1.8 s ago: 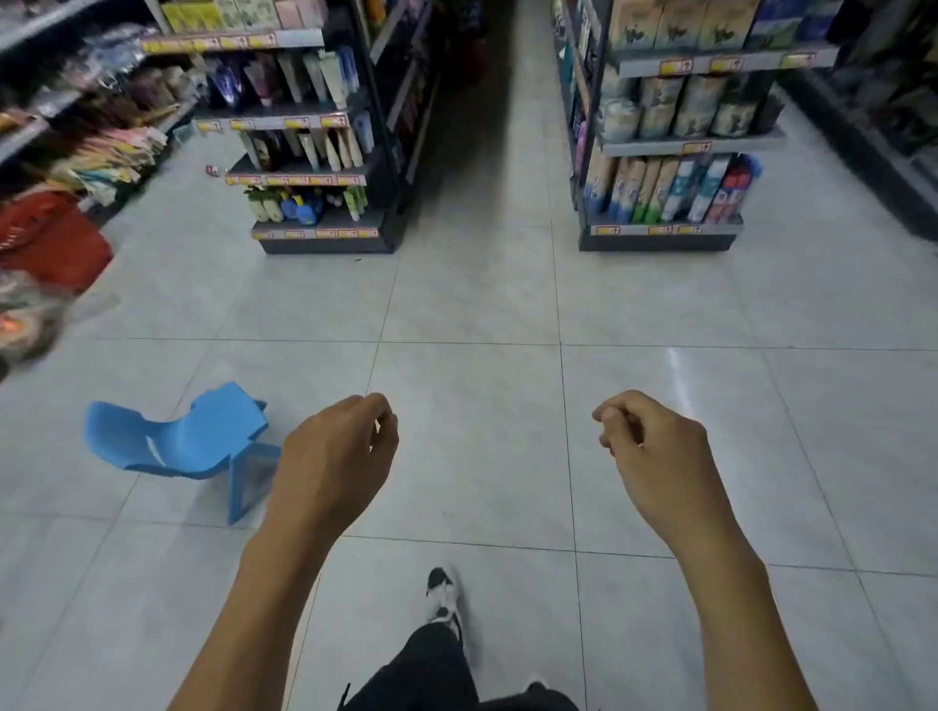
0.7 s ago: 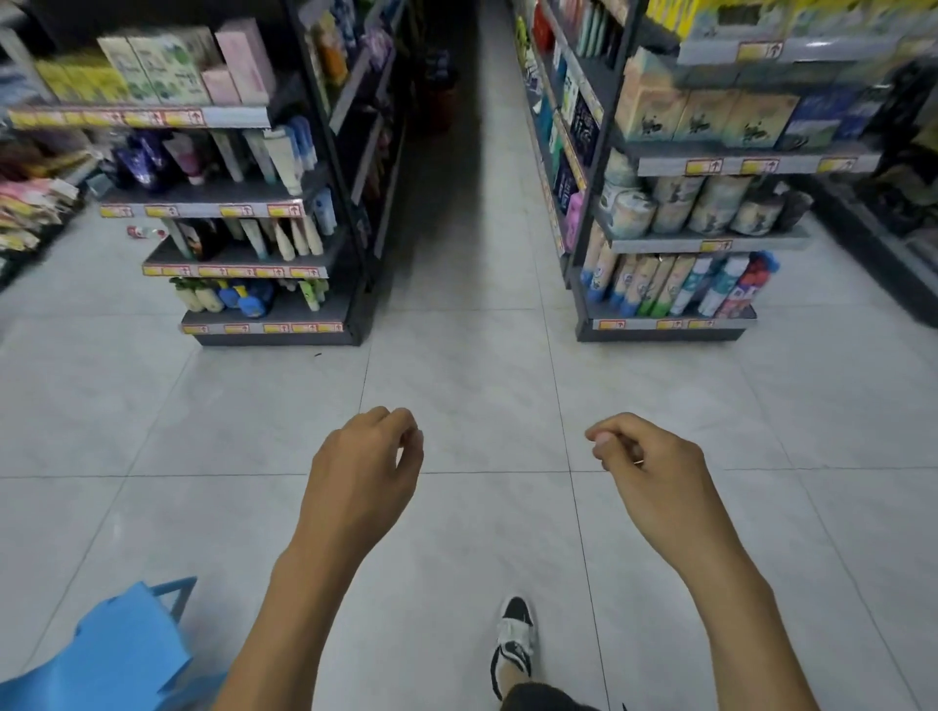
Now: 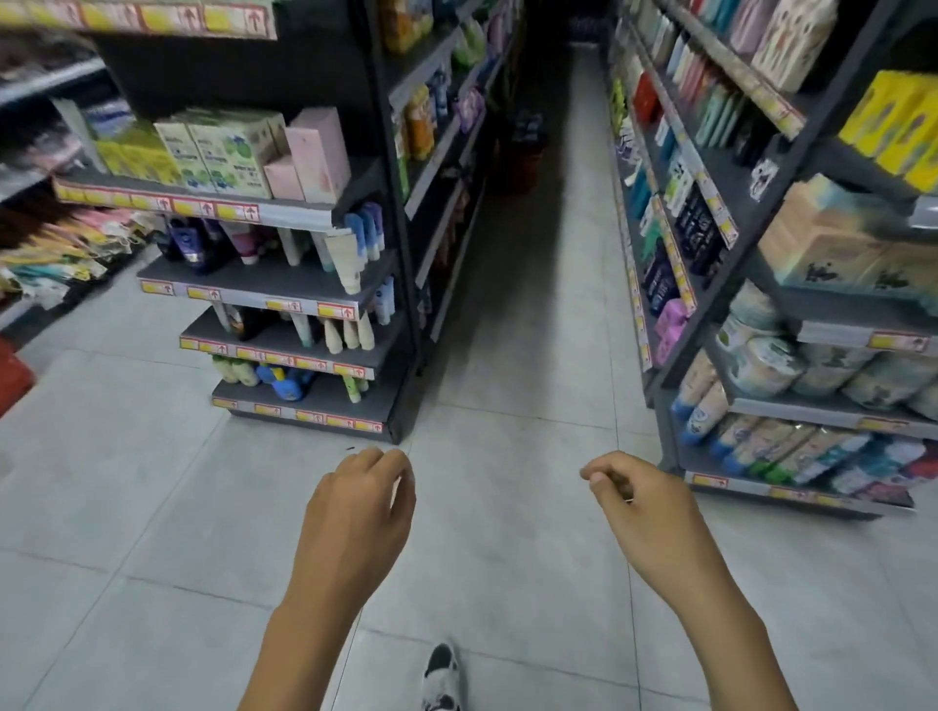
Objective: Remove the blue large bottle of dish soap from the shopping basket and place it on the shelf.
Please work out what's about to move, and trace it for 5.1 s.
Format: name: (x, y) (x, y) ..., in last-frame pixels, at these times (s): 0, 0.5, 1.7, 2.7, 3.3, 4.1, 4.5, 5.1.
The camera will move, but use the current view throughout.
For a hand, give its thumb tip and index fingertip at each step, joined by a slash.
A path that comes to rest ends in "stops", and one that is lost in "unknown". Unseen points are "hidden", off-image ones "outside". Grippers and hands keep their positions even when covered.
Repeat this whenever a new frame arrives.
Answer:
left hand: (401, 482)/(405, 486) (468, 274)/(464, 283) (510, 107)/(510, 106) (541, 75)/(538, 75) (552, 49)/(551, 48) (545, 53)/(542, 55) (531, 67)/(529, 71) (523, 112)/(523, 115)
right hand: (595, 473)/(577, 477) (602, 297)/(587, 299) (580, 113)/(574, 113) (594, 71)/(590, 71) (596, 50)/(593, 50) (577, 45)/(574, 47) (554, 56)/(552, 59) (537, 112)/(541, 121)

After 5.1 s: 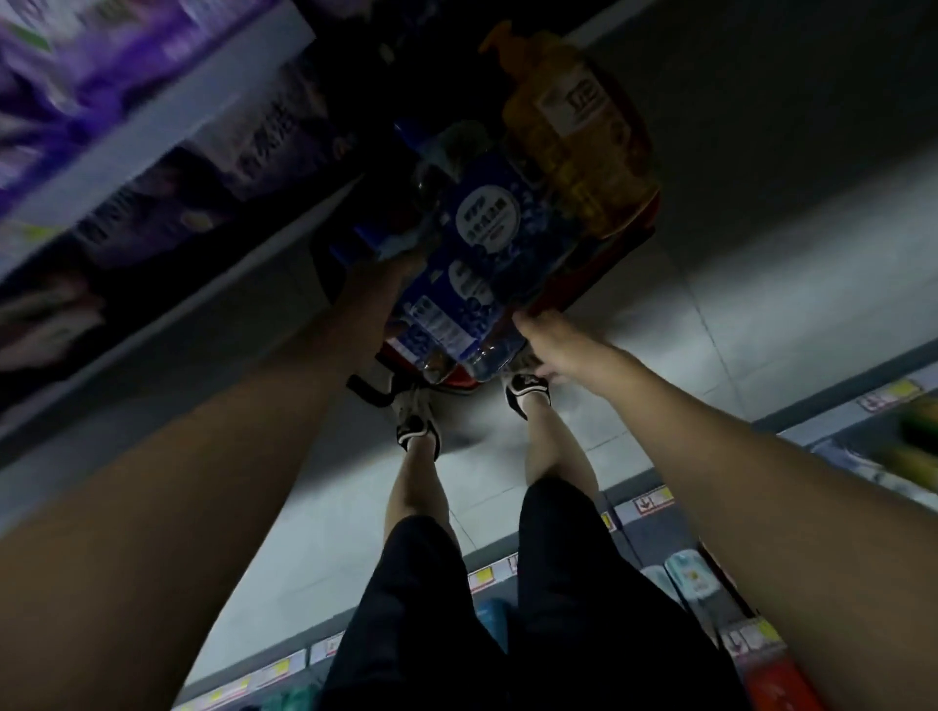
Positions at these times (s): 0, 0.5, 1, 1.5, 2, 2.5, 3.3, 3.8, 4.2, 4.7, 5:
large clear dish soap pump bottle with blue label: (451, 308) (464, 327) hidden hidden hidden hidden hidden hidden hidden hidden hidden
left hand: (426, 262)/(417, 270) (455, 286)/(411, 274) unknown
right hand: (512, 307)/(526, 323) (517, 366)/(522, 358) outside unknown

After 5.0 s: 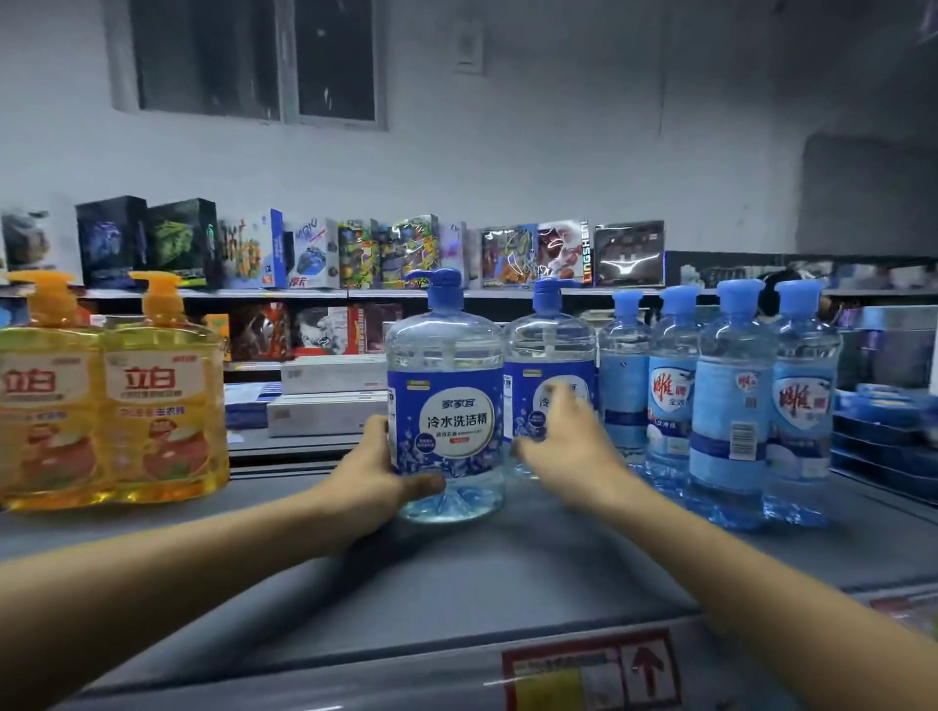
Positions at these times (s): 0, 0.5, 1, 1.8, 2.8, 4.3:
left hand: (442, 486)/(417, 431) (445, 458)/(429, 421) (444, 475)/(429, 448) outside unknown
right hand: (511, 436)/(537, 390) (563, 454)/(581, 398) (554, 463)/(562, 407) outside unknown

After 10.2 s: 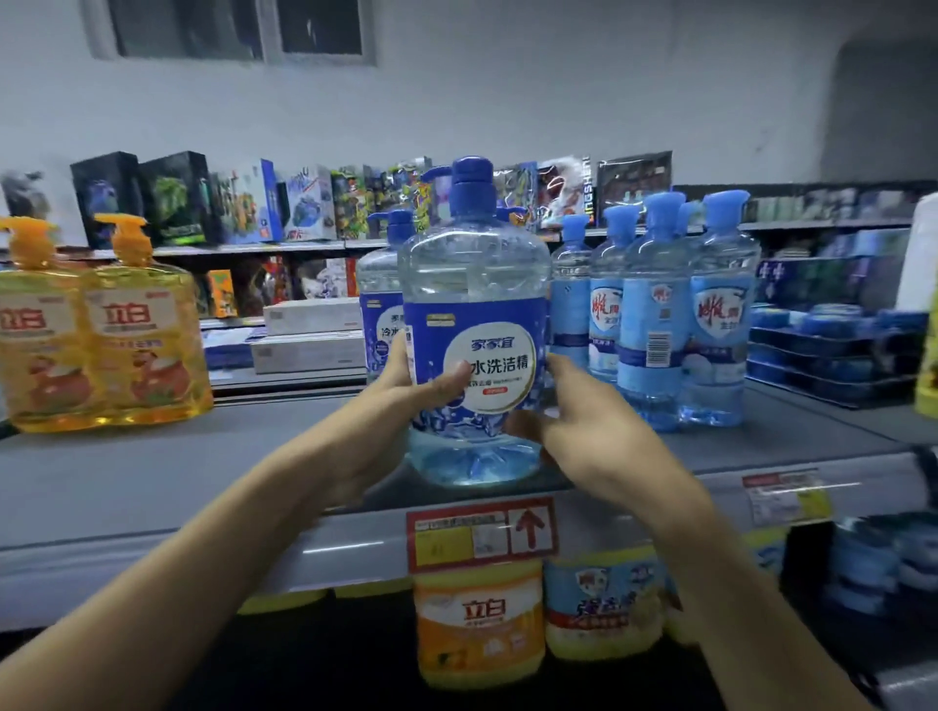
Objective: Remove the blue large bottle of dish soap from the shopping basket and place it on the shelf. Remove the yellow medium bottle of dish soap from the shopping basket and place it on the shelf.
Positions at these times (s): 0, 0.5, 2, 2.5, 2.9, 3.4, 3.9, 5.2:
large clear dish soap pump bottle with blue label: (476, 349) (507, 332) stops
left hand: (472, 369)/(456, 328) (506, 396)/(494, 382) (523, 547)/(519, 484) outside unknown
right hand: (507, 410)/(507, 368) (521, 380)/(545, 380) (621, 522)/(627, 482) outside unknown

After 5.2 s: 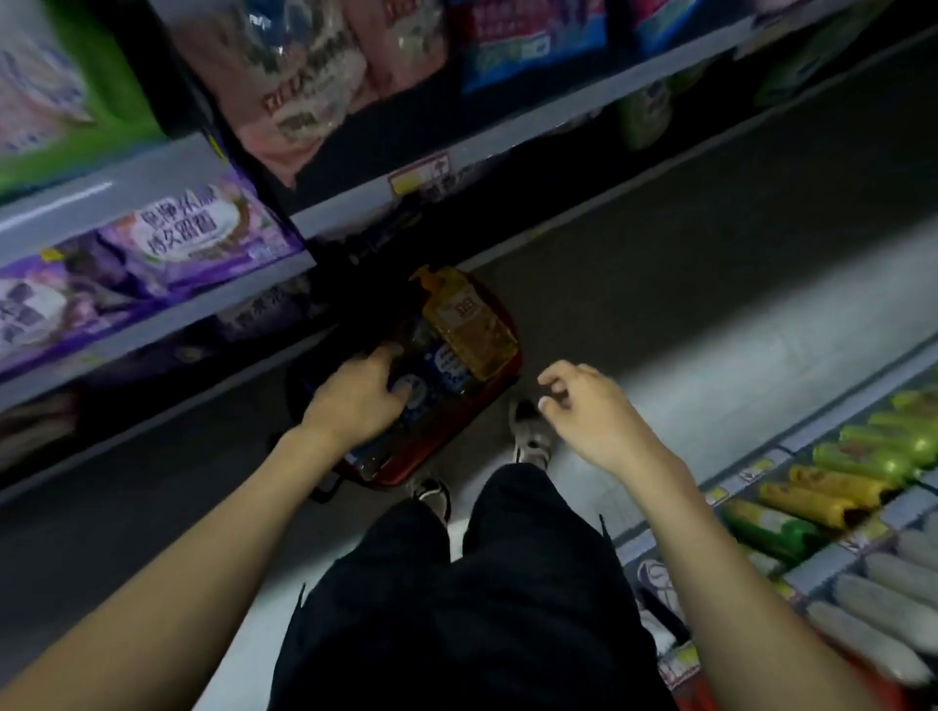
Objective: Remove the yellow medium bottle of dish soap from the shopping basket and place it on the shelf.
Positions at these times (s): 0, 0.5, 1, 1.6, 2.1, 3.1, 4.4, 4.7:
yellow dish soap pump bottle: (469, 323) (468, 326) (455, 326) outside hidden hidden hidden hidden
right hand: (542, 397)/(536, 380) (487, 330)/(489, 318) (481, 341)/(468, 313) outside unknown

